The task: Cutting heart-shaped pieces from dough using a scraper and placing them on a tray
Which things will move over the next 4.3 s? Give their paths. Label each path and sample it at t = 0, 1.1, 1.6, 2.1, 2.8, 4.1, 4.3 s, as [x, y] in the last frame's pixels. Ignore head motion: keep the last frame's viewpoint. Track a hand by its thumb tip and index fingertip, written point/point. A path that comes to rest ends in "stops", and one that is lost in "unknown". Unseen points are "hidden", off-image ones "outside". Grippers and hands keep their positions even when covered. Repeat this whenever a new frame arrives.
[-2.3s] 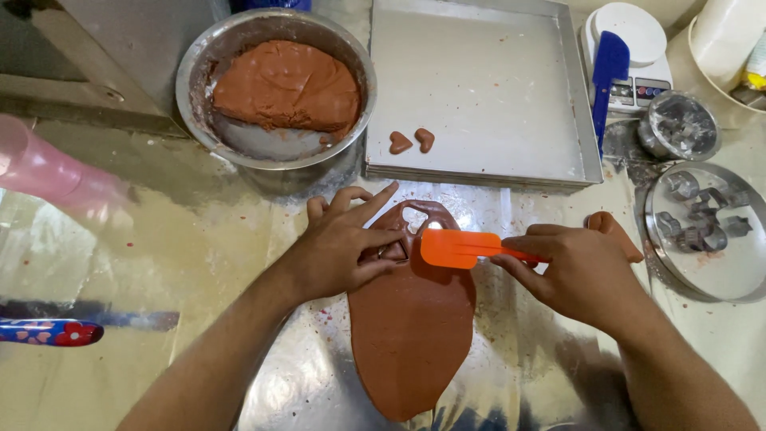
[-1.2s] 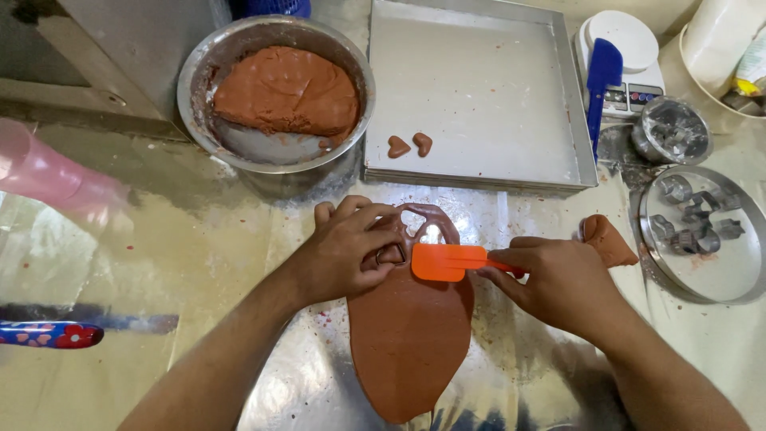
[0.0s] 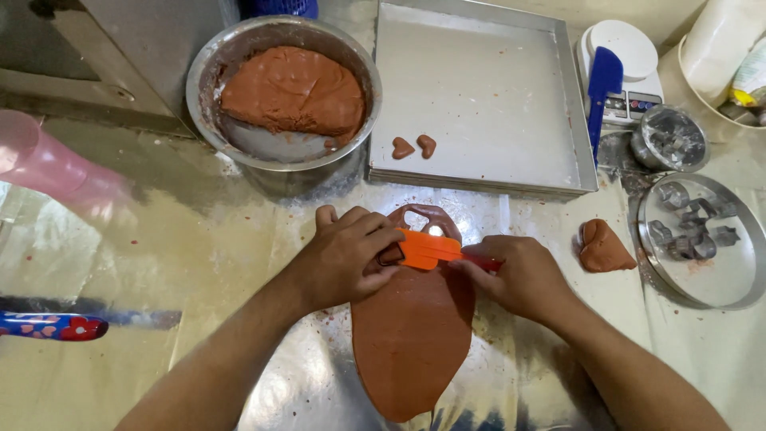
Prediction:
orange spatula: [442, 253] [445, 248] [456, 242] [496, 167] [487, 153] [516, 136] [516, 136]
metal heart-shaped cookie cutter: [391, 254] [416, 248] [426, 236] [470, 160] [461, 147] stops
heart-shaped brown dough piece: [391, 255] [414, 249] [423, 237] [467, 161] [459, 148] hidden hidden
left hand: [393, 270]/[398, 242] [421, 275]/[421, 209] [430, 263]/[427, 202] [470, 178]/[471, 140] [467, 157]/[458, 144] [462, 152]/[457, 138] [461, 146]/[456, 141]
right hand: [459, 263]/[460, 254] [457, 260]/[456, 251] [467, 253]/[465, 245] [509, 180]/[509, 175] [499, 163]/[496, 158] [528, 150]/[530, 146] [531, 148]/[531, 146]

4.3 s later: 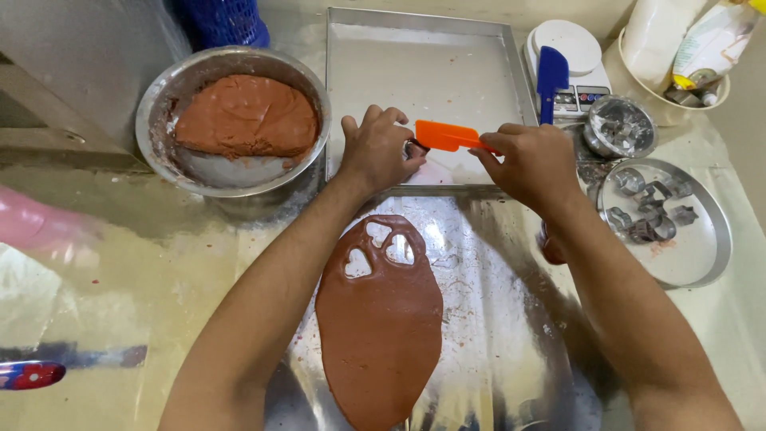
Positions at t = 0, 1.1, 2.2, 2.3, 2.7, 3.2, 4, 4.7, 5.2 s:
orange spatula: [464, 139] [460, 156] [440, 110] [457, 110] [457, 140] [461, 153] [443, 153] [438, 133] [423, 139]
metal heart-shaped cookie cutter: [415, 148] [359, 210] stops
left hand: [414, 153]/[410, 149] [363, 225]/[350, 196] stops
right hand: [480, 149]/[479, 147] [478, 177]/[476, 177] [453, 127]/[456, 133] [475, 123]/[470, 135] [478, 147]/[477, 157] [483, 152]/[483, 165] [463, 152]/[462, 165] [460, 116]/[477, 125] [453, 126]/[463, 145]

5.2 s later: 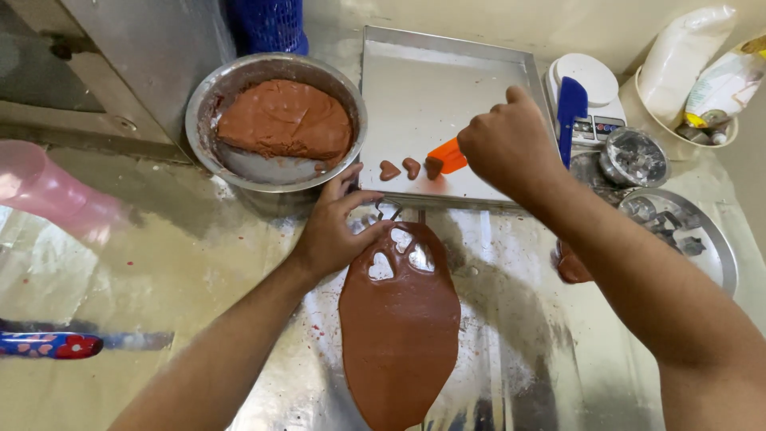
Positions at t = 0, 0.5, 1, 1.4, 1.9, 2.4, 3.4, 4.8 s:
orange spatula: [456, 152] [491, 135] [481, 165] [495, 161] [492, 224] [441, 276] [437, 278] [442, 266]
metal heart-shaped cookie cutter: [388, 212] [388, 211] [390, 212] [390, 211] [419, 294] [413, 284] stops
left hand: [391, 226]/[382, 196] [391, 228]/[383, 198] [393, 227]/[384, 198] [393, 226]/[383, 198] [418, 314]/[422, 275] [415, 304]/[417, 267] [412, 300]/[416, 274] [392, 288]/[395, 242]
right hand: [486, 143]/[495, 161] [510, 146]/[516, 155] [505, 178]/[499, 179] [514, 174]/[510, 176] [512, 259]/[486, 252] [430, 303]/[442, 294] [430, 297]/[441, 300] [462, 282]/[462, 294]

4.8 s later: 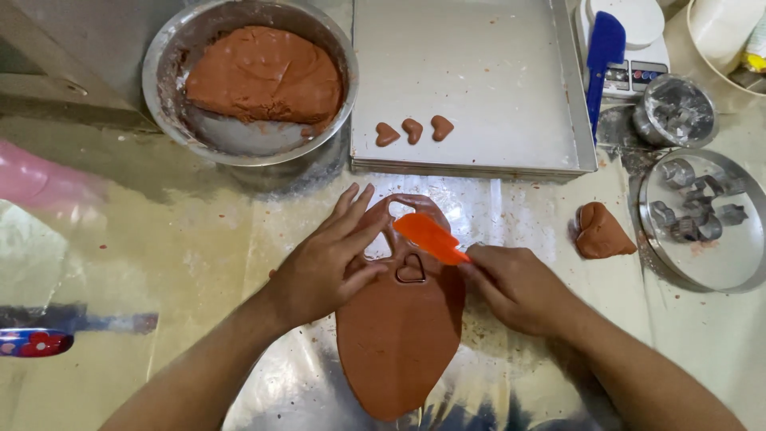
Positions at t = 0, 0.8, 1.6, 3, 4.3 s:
orange spatula: [443, 247] [431, 280] [436, 263] [454, 224] [454, 224]
left hand: [386, 272]/[389, 221] [402, 265]/[405, 260] [414, 285]/[407, 225] [413, 289]/[415, 256] [416, 285]/[416, 255]
right hand: [464, 265]/[465, 276] [470, 298]/[461, 291] [467, 291]/[470, 291] [466, 241]/[479, 266] [466, 239]/[478, 264]

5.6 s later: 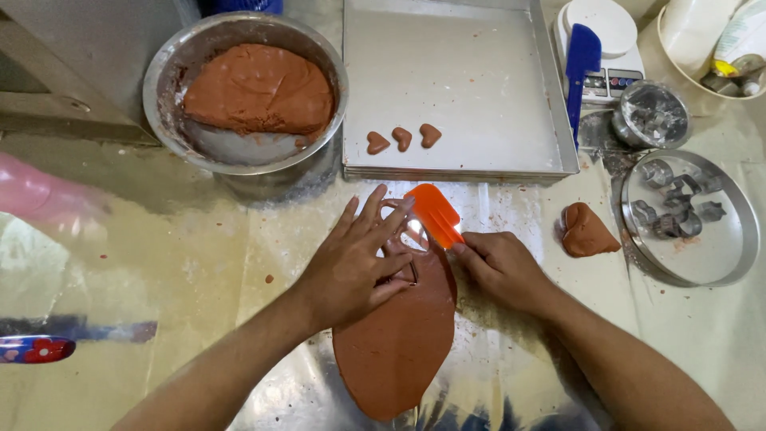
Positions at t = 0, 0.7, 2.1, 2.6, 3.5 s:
orange spatula: [443, 227] [467, 238] [449, 278] stops
right hand: [457, 242]/[468, 266] [484, 252]/[505, 279] [479, 285]/[484, 292] [467, 278]/[471, 287] [457, 282]/[472, 289]

